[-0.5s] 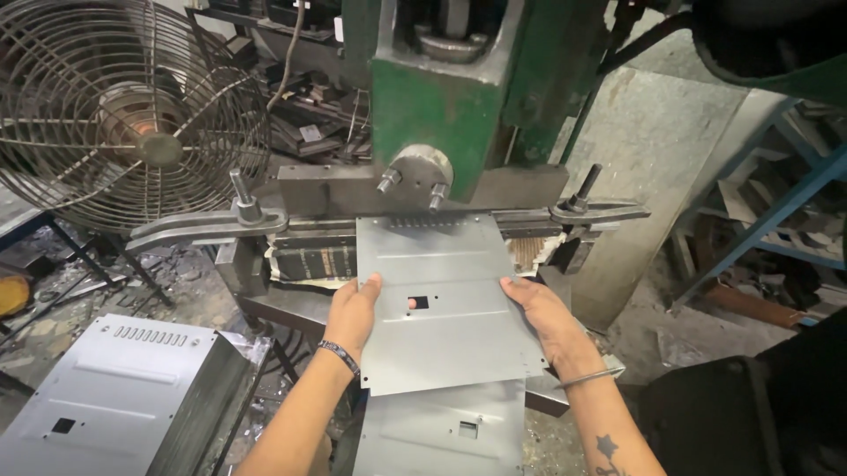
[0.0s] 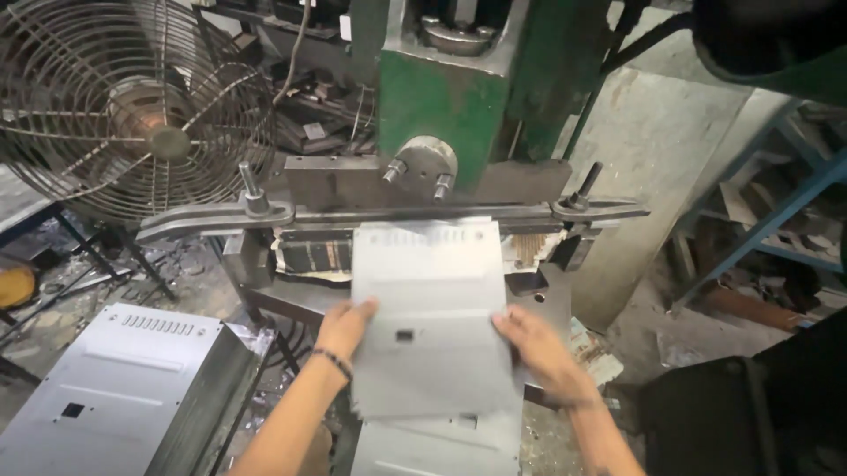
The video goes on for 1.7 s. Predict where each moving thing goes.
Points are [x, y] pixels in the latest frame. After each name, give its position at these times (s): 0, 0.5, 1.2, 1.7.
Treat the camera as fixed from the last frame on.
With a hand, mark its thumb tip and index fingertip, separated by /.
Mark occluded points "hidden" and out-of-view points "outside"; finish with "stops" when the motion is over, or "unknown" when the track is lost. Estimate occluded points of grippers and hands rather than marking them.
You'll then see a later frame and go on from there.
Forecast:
gray sheet metal panel with vents and square cutout: [430, 316] [356, 372] [443, 290] [447, 296]
left hand: [369, 296]/[368, 302] [469, 342]/[417, 345] [383, 267]/[386, 274] [388, 270]/[394, 276]
right hand: [502, 317]/[485, 319] [431, 386]/[415, 379] [509, 298]/[490, 300] [515, 299]/[498, 301]

